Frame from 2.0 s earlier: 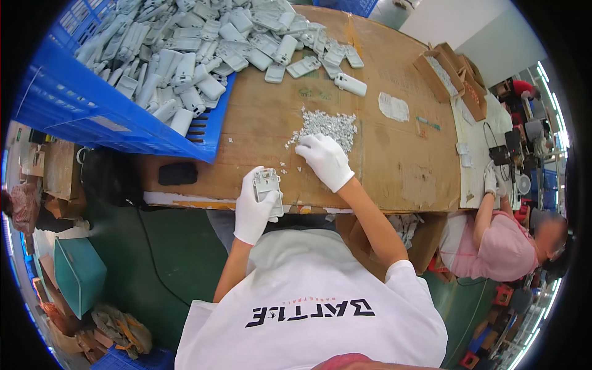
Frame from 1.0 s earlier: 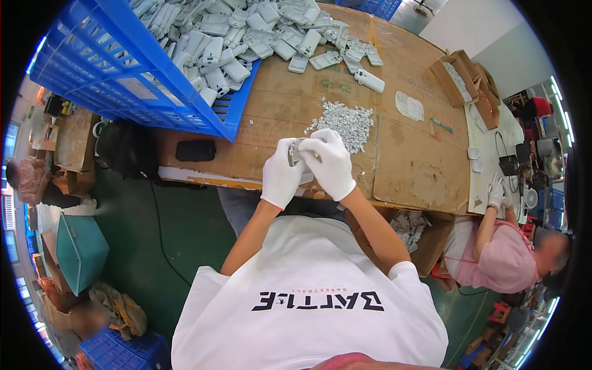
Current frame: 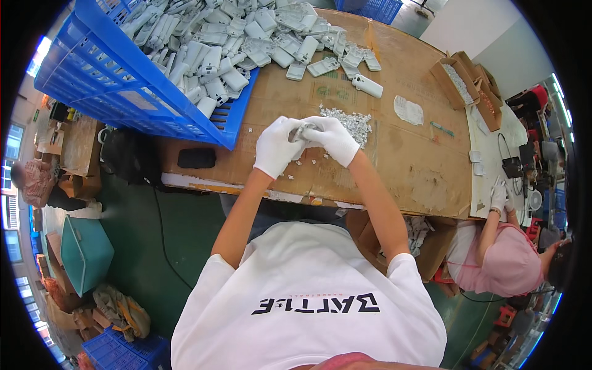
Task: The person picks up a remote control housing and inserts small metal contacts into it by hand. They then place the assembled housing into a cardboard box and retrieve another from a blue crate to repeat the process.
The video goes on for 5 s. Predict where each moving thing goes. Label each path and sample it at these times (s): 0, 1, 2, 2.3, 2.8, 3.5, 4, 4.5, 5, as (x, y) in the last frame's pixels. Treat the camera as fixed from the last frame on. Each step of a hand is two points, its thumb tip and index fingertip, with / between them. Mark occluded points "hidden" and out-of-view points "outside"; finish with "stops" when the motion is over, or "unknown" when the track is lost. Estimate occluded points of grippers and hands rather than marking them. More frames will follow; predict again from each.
white remote control housing: (303, 134) (309, 124) (307, 114) (304, 105) (305, 98) (355, 161) (442, 164) (472, 181) (472, 181)
white remote control housing: (323, 67) (323, 67) (323, 67) (323, 67) (323, 67) (323, 67) (323, 67) (323, 67) (313, 85)
left hand: (303, 139)/(302, 127) (308, 129)/(305, 112) (305, 115)/(303, 100) (297, 108)/(302, 101) (295, 104)/(294, 96) (343, 184)/(341, 147) (313, 186)/(315, 164) (308, 99)/(312, 88) (309, 93)/(306, 87)
right hand: (304, 132)/(296, 130) (307, 120)/(305, 117) (316, 122)/(316, 114) (321, 128)/(328, 110) (315, 135)/(321, 117) (338, 180)/(350, 168) (427, 171)/(433, 174) (449, 181)/(452, 181) (369, 137)/(370, 132)

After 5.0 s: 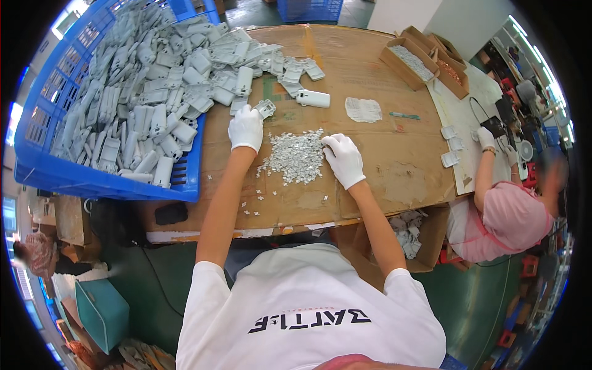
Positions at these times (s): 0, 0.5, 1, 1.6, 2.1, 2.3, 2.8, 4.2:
white remote control housing: (260, 112) (233, 134) (269, 191) (314, 197) (312, 196) (312, 196) (312, 197) (311, 190)
left hand: (258, 120)/(254, 116) (236, 143)/(230, 138) (270, 190)/(261, 171) (315, 198)/(308, 188) (312, 195)/(305, 184) (313, 195)/(306, 185) (312, 196)/(306, 185) (311, 190)/(302, 176)
right hand: (327, 148)/(327, 143) (327, 147)/(327, 144) (324, 165)/(324, 164) (334, 162)/(334, 158) (337, 156)/(333, 154) (337, 158)/(331, 153) (334, 163)/(330, 156) (312, 182)/(313, 177)

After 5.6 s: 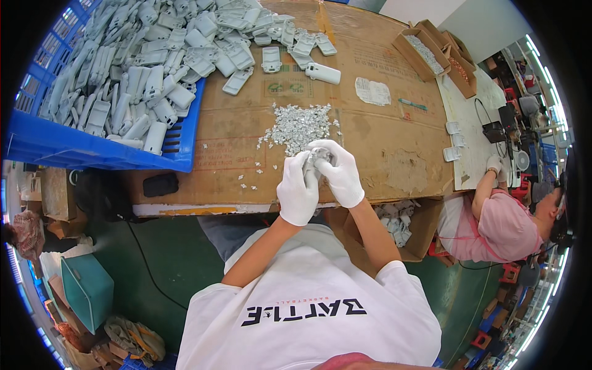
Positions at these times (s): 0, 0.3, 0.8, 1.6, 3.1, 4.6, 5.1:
white remote control housing: (314, 166) (312, 170) (312, 172) (309, 172) (454, 134) (449, 139) (449, 139)
white remote control housing: (323, 73) (323, 73) (323, 73) (323, 73) (323, 73) (279, 177) (276, 178)
left hand: (307, 170)/(306, 154) (306, 172)/(305, 157) (308, 174)/(305, 160) (305, 175)/(302, 161) (249, 87)/(243, 71) (284, 181)/(287, 168) (282, 183)/(285, 169)
right hand: (319, 164)/(310, 149) (317, 165)/(309, 152) (315, 166)/(309, 153) (312, 165)/(307, 156) (437, 138)/(442, 133) (333, 144)/(330, 139) (336, 141)/(338, 139)

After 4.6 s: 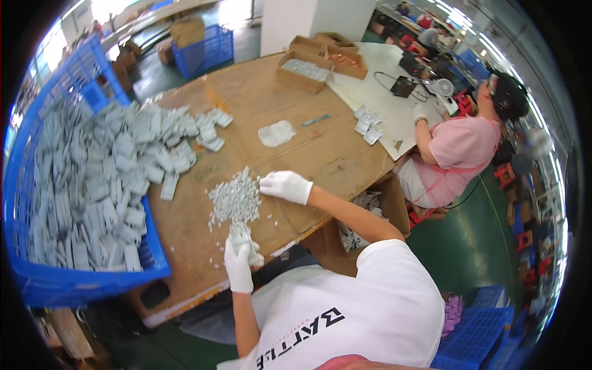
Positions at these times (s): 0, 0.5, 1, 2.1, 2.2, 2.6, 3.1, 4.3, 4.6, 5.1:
white remote control housing: (244, 242) (243, 244) (250, 232) (250, 229) (251, 229) (243, 234) (244, 233) (246, 241) (247, 234) (250, 227)
left hand: (247, 243)/(244, 233) (247, 246)/(243, 234) (249, 234)/(242, 218) (253, 231)/(246, 221) (254, 232)/(247, 223) (241, 233)/(238, 226) (243, 234)/(240, 226) (240, 239)/(240, 235) (254, 238)/(244, 227) (247, 229)/(239, 220)
right hand: (271, 193)/(266, 190) (273, 189)/(274, 186) (266, 194)/(265, 192) (249, 226)/(245, 218) (249, 228)/(245, 222) (245, 232)/(237, 209) (246, 230)/(236, 220) (246, 234)/(244, 230) (251, 228)/(247, 223) (248, 223)/(245, 219)

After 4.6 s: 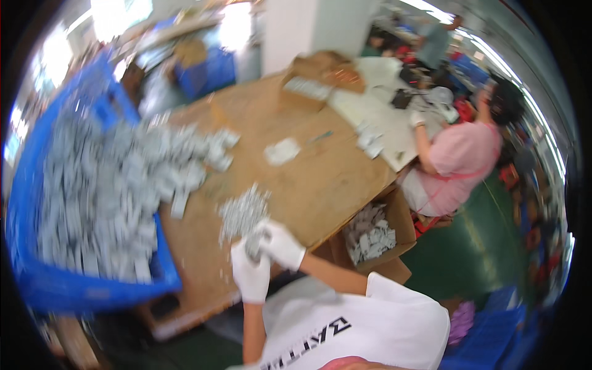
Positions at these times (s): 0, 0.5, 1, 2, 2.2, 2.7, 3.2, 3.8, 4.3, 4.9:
white remote control housing: (257, 245) (257, 239) (253, 238) (268, 222) (268, 221) (362, 127) (367, 126) stops
white remote control housing: (179, 203) (179, 203) (179, 203) (179, 203) (179, 203) (181, 195) (190, 219) (262, 229) (285, 238) (290, 248)
left hand: (264, 250)/(254, 239) (257, 241)/(249, 232) (256, 242)/(248, 233) (266, 225)/(257, 213) (267, 225)/(258, 212) (190, 202)/(179, 200) (196, 221)/(191, 224) (261, 234)/(250, 218) (280, 242)/(278, 230) (283, 250)/(282, 238)
right hand: (261, 240)/(257, 235) (258, 235)/(255, 231) (251, 236)/(255, 234) (284, 241)/(276, 231) (282, 238)/(276, 231) (354, 134)/(357, 128) (288, 225)/(286, 220) (275, 222)/(272, 218) (283, 232)/(284, 226) (284, 242)/(284, 236)

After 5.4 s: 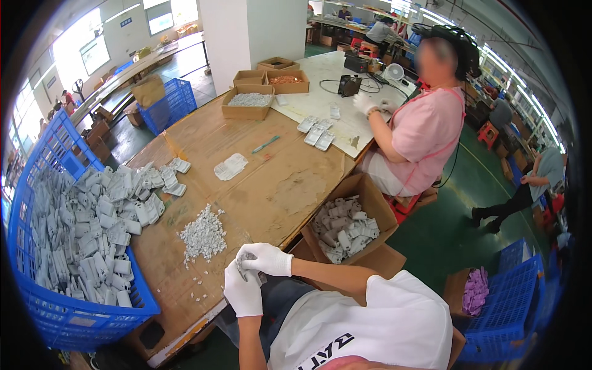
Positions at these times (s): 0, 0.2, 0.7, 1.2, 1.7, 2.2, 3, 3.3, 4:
white remote control housing: (250, 267) (248, 267) (243, 282) (211, 290) (213, 273) (214, 275) (220, 227) (310, 127) hidden
left hand: (246, 270)/(239, 261) (247, 270)/(240, 259) (242, 279)/(231, 271) (219, 288)/(207, 280) (219, 278)/(210, 269) (221, 277)/(211, 269) (222, 250)/(211, 233) (171, 256)/(157, 245) (161, 221)/(155, 221)
right hand: (242, 265)/(241, 261) (244, 264)/(243, 259) (242, 269)/(238, 265) (218, 279)/(214, 276) (219, 272)/(212, 268) (221, 271)/(215, 267) (235, 244)/(229, 231) (309, 138)/(311, 133) (227, 214)/(226, 214)

